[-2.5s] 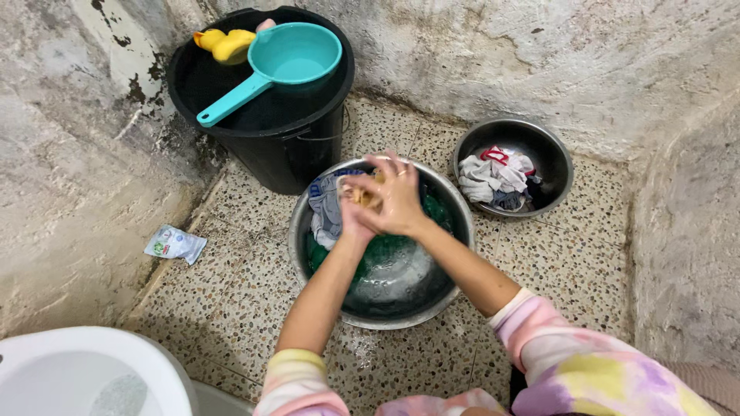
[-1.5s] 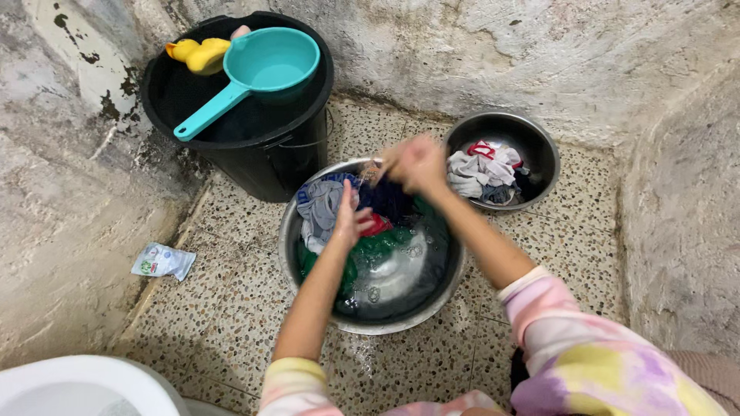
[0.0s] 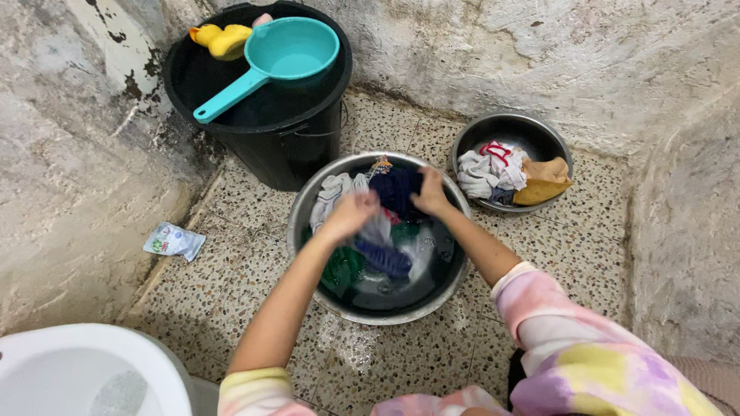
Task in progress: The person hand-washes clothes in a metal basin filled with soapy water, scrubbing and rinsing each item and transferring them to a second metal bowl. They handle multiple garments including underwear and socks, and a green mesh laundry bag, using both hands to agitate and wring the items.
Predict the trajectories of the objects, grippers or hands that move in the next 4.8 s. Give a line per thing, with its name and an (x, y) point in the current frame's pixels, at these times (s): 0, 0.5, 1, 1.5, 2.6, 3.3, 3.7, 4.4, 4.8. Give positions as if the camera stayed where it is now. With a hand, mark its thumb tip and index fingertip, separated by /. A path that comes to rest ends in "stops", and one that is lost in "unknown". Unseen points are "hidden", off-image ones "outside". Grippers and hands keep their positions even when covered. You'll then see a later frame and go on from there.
navy blue garment: (397, 188) (393, 185) (418, 204) (405, 274) (410, 258) (406, 219) (403, 204) (382, 201) (385, 197)
grey underwear with blue lettered waistband: (378, 240) (380, 267) (369, 256) stops
left hand: (375, 205)/(371, 202) (353, 262)/(352, 256) (372, 224)/(371, 213) (406, 274)/(401, 247) (391, 244)/(394, 231) (382, 210)/(397, 209) (362, 196)/(399, 193) (363, 185)/(380, 179) (368, 187)/(377, 183)
right hand: (408, 192)/(417, 175) (408, 168)/(414, 159) (419, 176)/(417, 163) (406, 255)/(405, 240) (408, 245)/(402, 240) (405, 182)/(404, 172) (396, 158)/(414, 156) (388, 191)/(387, 169) (367, 192)/(376, 196)

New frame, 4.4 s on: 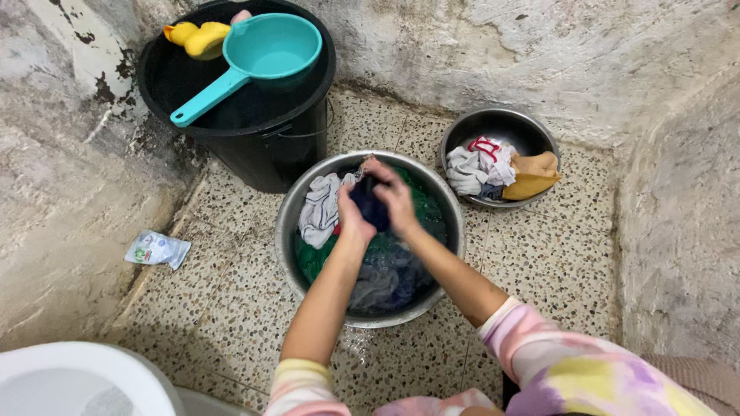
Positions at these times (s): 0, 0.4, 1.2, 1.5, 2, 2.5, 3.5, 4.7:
navy blue garment: (370, 202) (374, 197) (521, 134) (528, 146) stops
grey underwear with blue lettered waistband: (382, 281) (382, 281) (371, 279) (380, 278) (375, 245) (393, 278) (389, 220) (410, 186)
left hand: (351, 183)/(368, 177) (356, 185)/(365, 180) (347, 248)/(349, 242) (354, 258)/(349, 256) (360, 189)/(364, 185) (393, 287)/(387, 276) (349, 209)/(386, 205) (377, 190)/(387, 191)
right hand: (376, 190)/(375, 167) (355, 192)/(364, 194) (506, 128)/(519, 129) (452, 168)/(463, 149) (390, 240)/(383, 229) (388, 262)/(381, 257) (382, 180)/(364, 172) (435, 136)/(436, 150)

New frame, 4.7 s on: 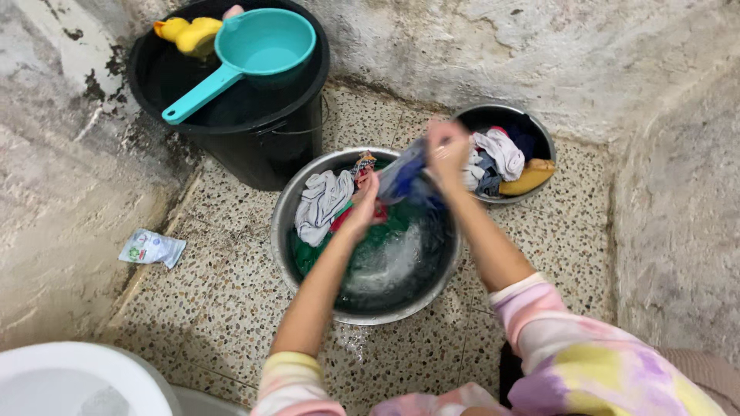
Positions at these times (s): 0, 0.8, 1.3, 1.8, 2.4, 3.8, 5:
grey underwear with blue lettered waistband: (407, 176) (477, 160) stops
red and green garment: (345, 217) (353, 206) (357, 218) (387, 203) (392, 277) (351, 220) (508, 68)
left hand: (375, 182)/(384, 182) (321, 217)/(324, 209) (327, 216)/(327, 214) (376, 216)/(381, 193) (390, 289)/(382, 287) (338, 186)/(359, 196) (326, 217)/(318, 205)
right hand: (432, 125)/(433, 140) (367, 213)/(363, 203) (363, 221)/(372, 206) (387, 174)/(392, 156) (398, 266)/(390, 255) (327, 220)/(347, 216) (542, 19)/(542, 54)

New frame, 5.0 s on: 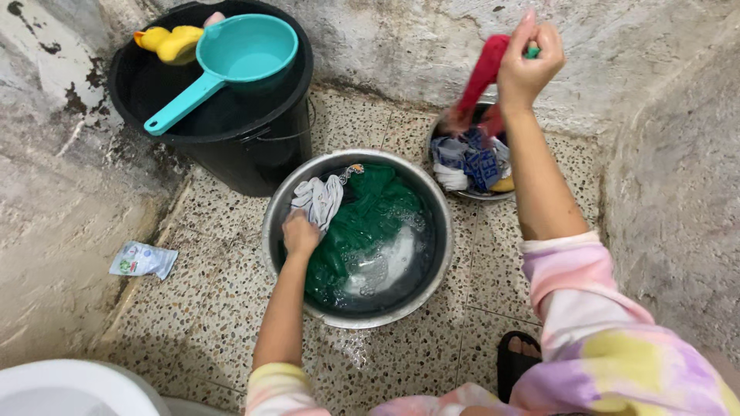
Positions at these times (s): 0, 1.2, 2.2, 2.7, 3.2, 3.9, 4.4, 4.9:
red and green garment: (488, 72) (489, 154) stops
light grey underwear with dark trim: (320, 206) (391, 220) (390, 266) (369, 231) (377, 256) (359, 228) (343, 218) (337, 207)
left hand: (317, 222)/(309, 211) (366, 243)/(361, 215) (374, 260)/(373, 263) (343, 234)/(343, 225) (378, 277)/(373, 267) (348, 237)/(370, 237) (311, 211)/(344, 197) (323, 193)/(343, 192)
right hand: (522, 23)/(524, 56) (400, 194)/(396, 190) (395, 267)/(376, 259) (384, 196)/(382, 196) (380, 258)/(379, 255) (357, 174)/(355, 168) (347, 191)/(348, 176) (334, 215)/(336, 205)

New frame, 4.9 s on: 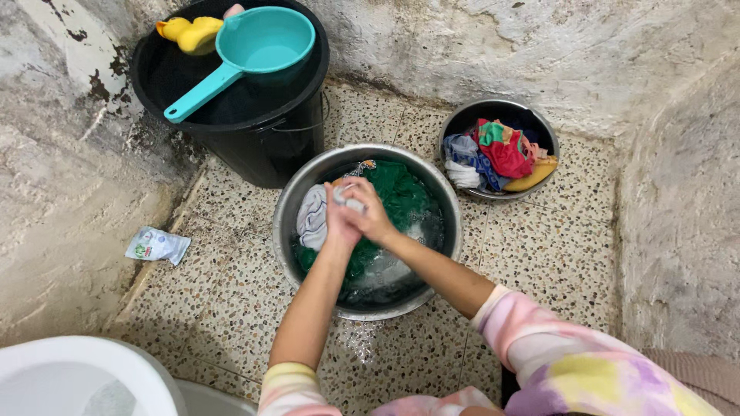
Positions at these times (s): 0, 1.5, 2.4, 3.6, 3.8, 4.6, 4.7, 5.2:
light grey underwear with dark trim: (348, 199) (516, 120) stops
light grey underwear with dark trim: (311, 216) (318, 204) (384, 216) (369, 232) (388, 232) (388, 257) (383, 244) (353, 207)
left hand: (334, 187)/(354, 187) (326, 208)/(323, 209) (346, 225)/(356, 191) (338, 222)/(350, 205) (360, 244)/(370, 242) (367, 232)/(374, 228) (362, 232)/(374, 229) (322, 203)/(348, 186)
right hand: (344, 208)/(347, 198) (448, 102)/(449, 105) (422, 203)/(415, 200) (411, 214)/(402, 209) (406, 202)/(400, 195) (376, 239)/(380, 230) (373, 215)/(373, 208) (345, 187)/(343, 174)

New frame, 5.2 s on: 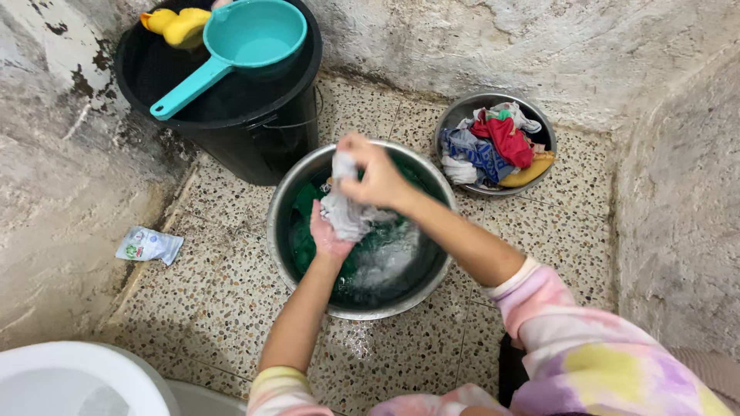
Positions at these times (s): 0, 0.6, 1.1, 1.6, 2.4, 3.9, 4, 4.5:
light grey underwear with dark trim: (348, 202) (343, 213) (384, 185) (472, 119) (498, 137) stops
black sock with patterned cuff: (326, 186) (326, 186) (326, 186) (326, 186) (320, 172) (357, 214) (352, 231) (371, 218)
green mesh laundry bag: (368, 239) (368, 239) (368, 239) (355, 216) (343, 220) (343, 233) (341, 235) (347, 231)
left hand: (316, 198)/(343, 181) (335, 193)/(353, 195) (350, 190)/(354, 188) (327, 231)/(314, 220) (341, 259)/(344, 249) (329, 252)/(309, 238) stops
right hand: (340, 181)/(337, 168) (334, 210)/(340, 212) (398, 129)/(403, 136) (469, 108)/(498, 98) (339, 176)/(344, 174) (382, 187)/(372, 166) (378, 192)/(362, 179) (373, 183)/(362, 180)

